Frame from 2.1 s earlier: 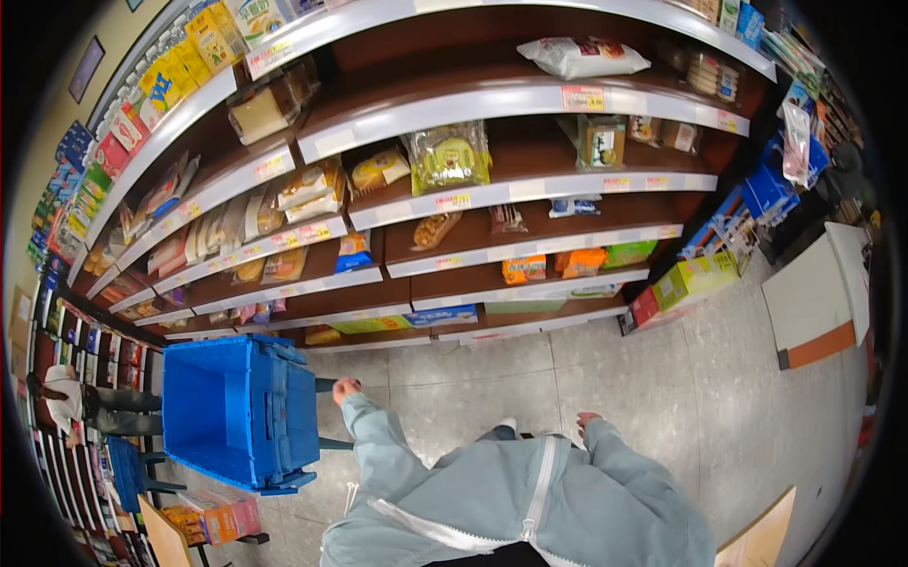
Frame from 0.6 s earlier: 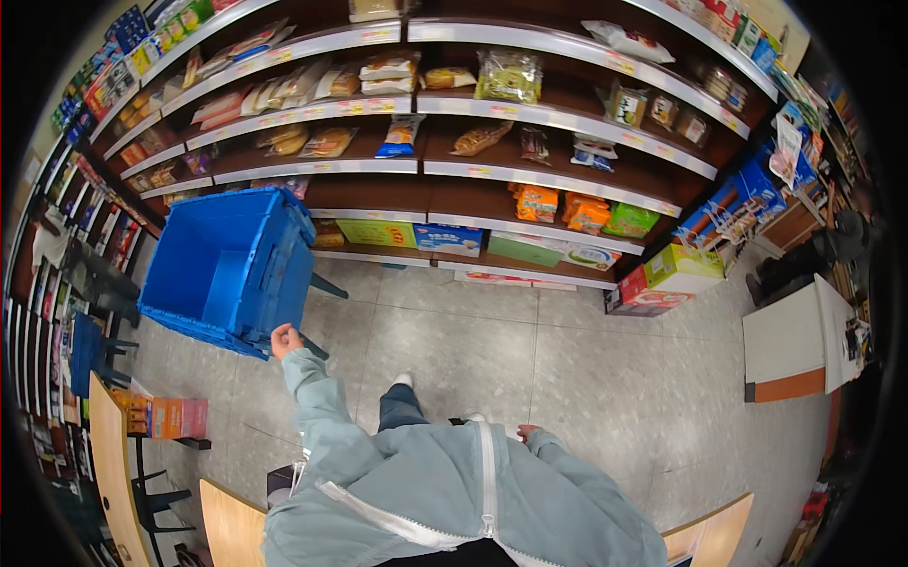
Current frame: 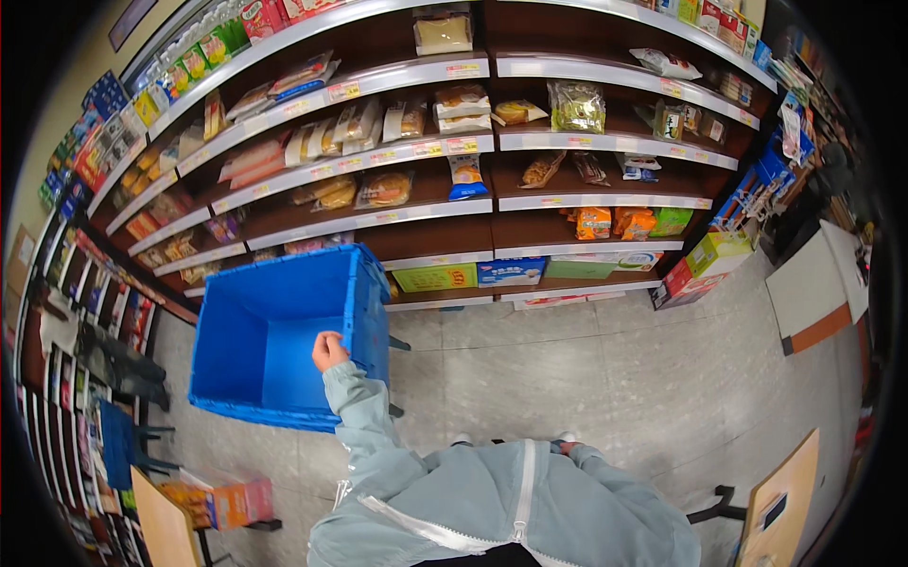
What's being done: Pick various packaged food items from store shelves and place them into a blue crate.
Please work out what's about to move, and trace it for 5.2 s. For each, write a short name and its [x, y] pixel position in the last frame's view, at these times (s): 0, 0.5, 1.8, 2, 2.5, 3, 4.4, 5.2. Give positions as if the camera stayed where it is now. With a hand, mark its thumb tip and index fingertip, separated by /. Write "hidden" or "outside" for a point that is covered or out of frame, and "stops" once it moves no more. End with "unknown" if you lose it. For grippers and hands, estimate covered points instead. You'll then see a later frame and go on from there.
left hand: [330, 335]/[338, 337] [308, 360]/[316, 362] [331, 346]/[333, 344] [315, 353]/[324, 356] [326, 359]/[331, 360] [318, 389]/[318, 378] [206, 401]/[209, 399] [205, 402]/[209, 404]
right hand: [555, 452]/[555, 443] [524, 464]/[530, 467] [542, 456]/[539, 458] [536, 453]/[533, 455] [539, 448]/[536, 456] [537, 436]/[538, 432] [475, 454]/[475, 452] [455, 493]/[453, 491]

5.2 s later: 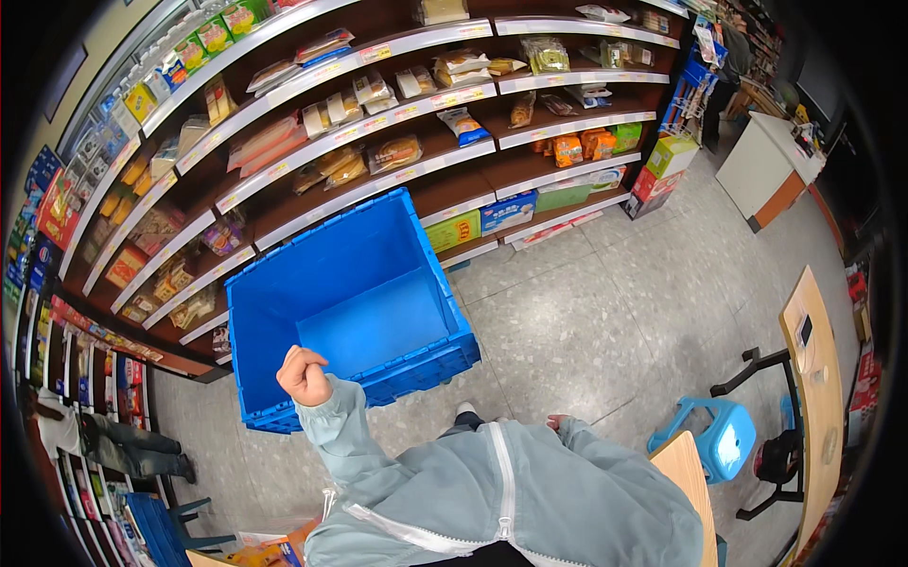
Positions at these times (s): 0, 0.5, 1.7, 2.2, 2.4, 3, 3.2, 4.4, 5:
left hand: [313, 365]/[320, 364] [261, 364]/[267, 360] [192, 383]/[189, 386] [163, 380]/[162, 379] [154, 391]/[155, 391] [146, 393]/[147, 392] [144, 374]/[145, 371] [137, 291]/[139, 291] [124, 278]/[118, 270]
right hand: [549, 414]/[544, 414] [532, 422]/[528, 421] [459, 397]/[456, 401] [403, 392]/[427, 395] [375, 386]/[407, 385] unknown

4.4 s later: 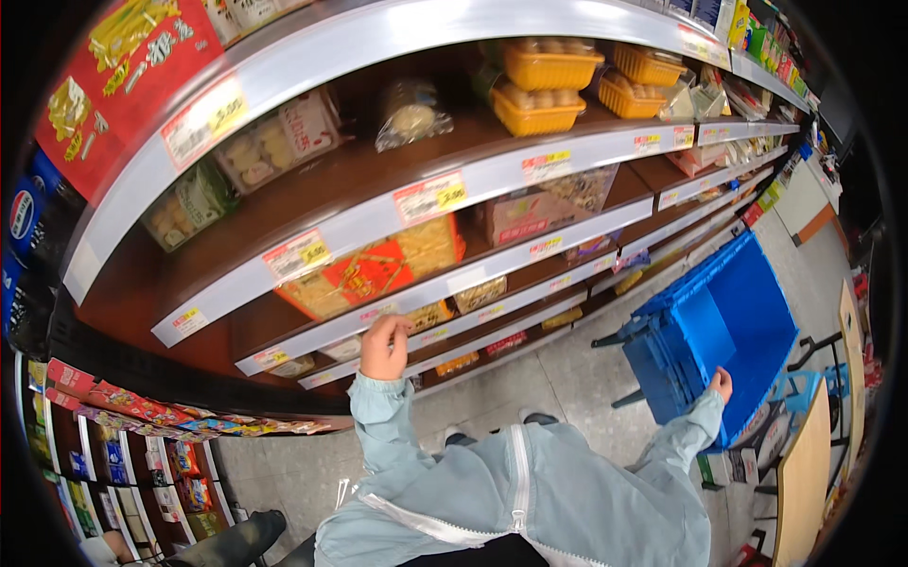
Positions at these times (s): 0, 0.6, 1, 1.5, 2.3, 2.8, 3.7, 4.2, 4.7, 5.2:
orange-red sachima pastry pack: [373, 271] [367, 271] [374, 273] [378, 273] [381, 270] [380, 273] [366, 274] [351, 274] [344, 274] [340, 281]
left hand: [399, 327]/[406, 326] [312, 293]/[271, 274] [324, 289]/[288, 266] [340, 297]/[311, 270] [336, 303]/[302, 268] [335, 301]/[306, 269] [279, 282]/[274, 270] [259, 277]/[261, 269] [254, 278]/[263, 269] [248, 275]/[263, 267]
right hand: [716, 373]/[718, 367] [492, 302]/[507, 262] [432, 242]/[465, 194] unknown

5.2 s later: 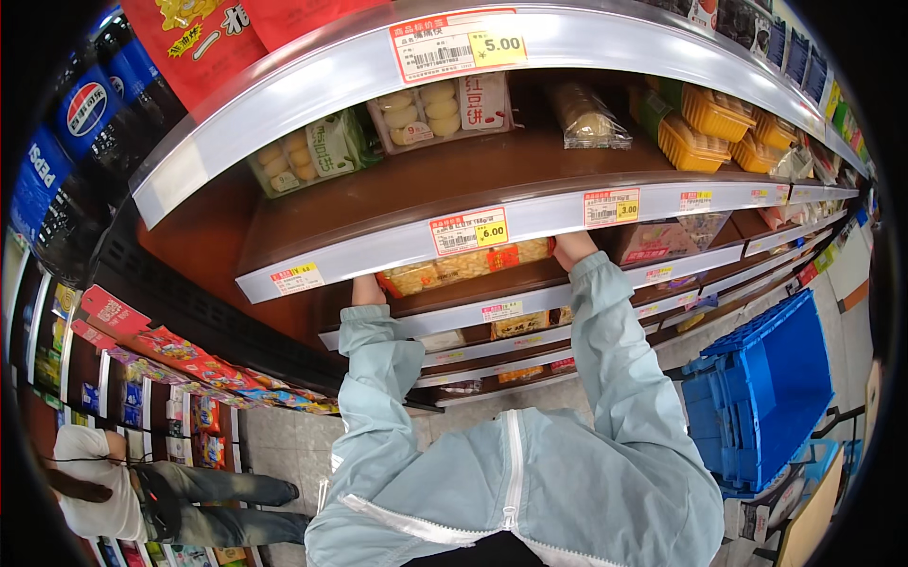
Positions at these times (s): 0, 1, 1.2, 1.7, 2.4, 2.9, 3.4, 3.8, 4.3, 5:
orange-red sachima pastry pack: [465, 265] [518, 311] [572, 336] [713, 370] [791, 385] [743, 409] [680, 415] [696, 414] [739, 400] [739, 400]
left hand: [362, 239]/[376, 234] [378, 308]/[413, 298] [429, 310]/[464, 305] [644, 307]/[654, 312] [785, 335]/[782, 332] [748, 369]/[742, 379] [696, 380]/[685, 371] [706, 380]/[703, 377] [765, 363]/[773, 363] [644, 323]/[647, 313]
right hand: [542, 211]/[538, 202] [611, 362]/[626, 305] [651, 406]/[676, 349] [749, 437]/[763, 406] [809, 428]/[797, 423] [757, 437]/[758, 444] [693, 439]/[699, 449] [707, 429]/[713, 430] [776, 391]/[777, 382] [721, 408]/[741, 388]

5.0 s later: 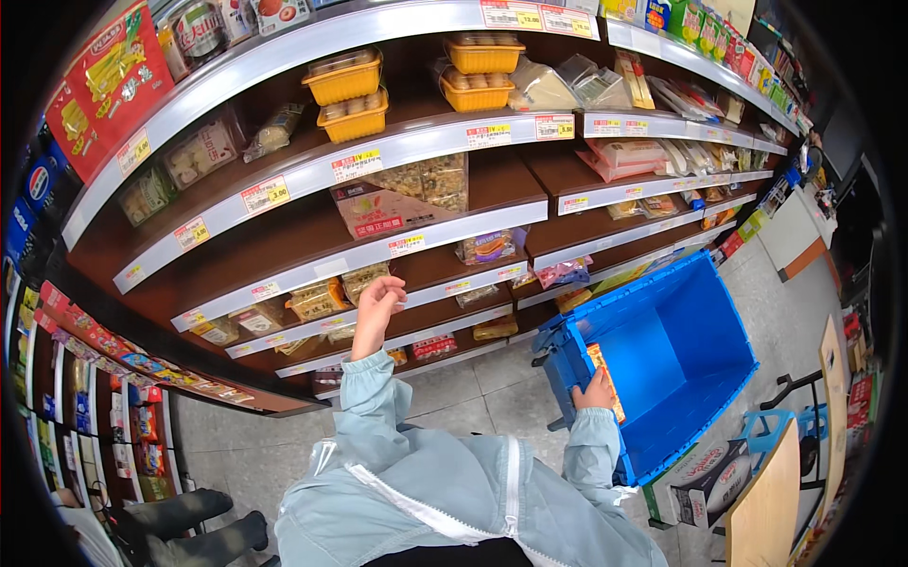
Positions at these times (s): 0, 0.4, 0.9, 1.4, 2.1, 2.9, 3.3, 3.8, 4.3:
pink-brown nut snack box: [403, 197] [403, 197] [403, 197] [403, 197] [434, 218] [414, 230] [424, 259] [478, 388] [650, 371]
left hand: [396, 294]/[401, 284] [304, 284]/[309, 277] [272, 272]/[273, 264] [365, 249]/[334, 202] [383, 219]/[384, 204] [326, 214]/[350, 220] [332, 231]/[361, 245] [412, 321]/[439, 333] [624, 319]/[627, 325]
right hand: [574, 391]/[602, 368] [584, 381]/[617, 370] [472, 349]/[480, 335] [491, 211]/[530, 188] [469, 191]/[464, 180] [471, 168]/[466, 179] [487, 250]/[491, 236] [531, 432]/[556, 412] [693, 410]/[700, 393]

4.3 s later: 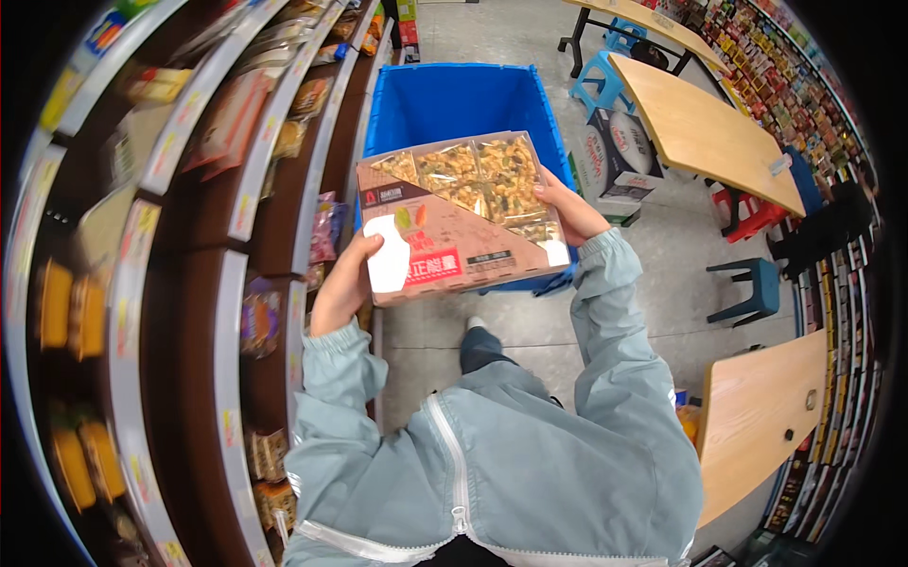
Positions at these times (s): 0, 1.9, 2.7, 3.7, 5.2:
pink-brown nut snack box: [461, 215] [468, 251] [450, 232] [430, 224] hidden
pink-label red bean cake pack: outside outside outside outside [138, 555]
left hand: [379, 235]/[393, 224] [438, 232]/[433, 251] [476, 203]/[468, 194] [329, 455]/[330, 451] outside
right hand: [536, 188]/[522, 162] [491, 227]/[494, 227] [471, 217]/[477, 224] [473, 146]/[464, 138] [115, 535]/[106, 525]

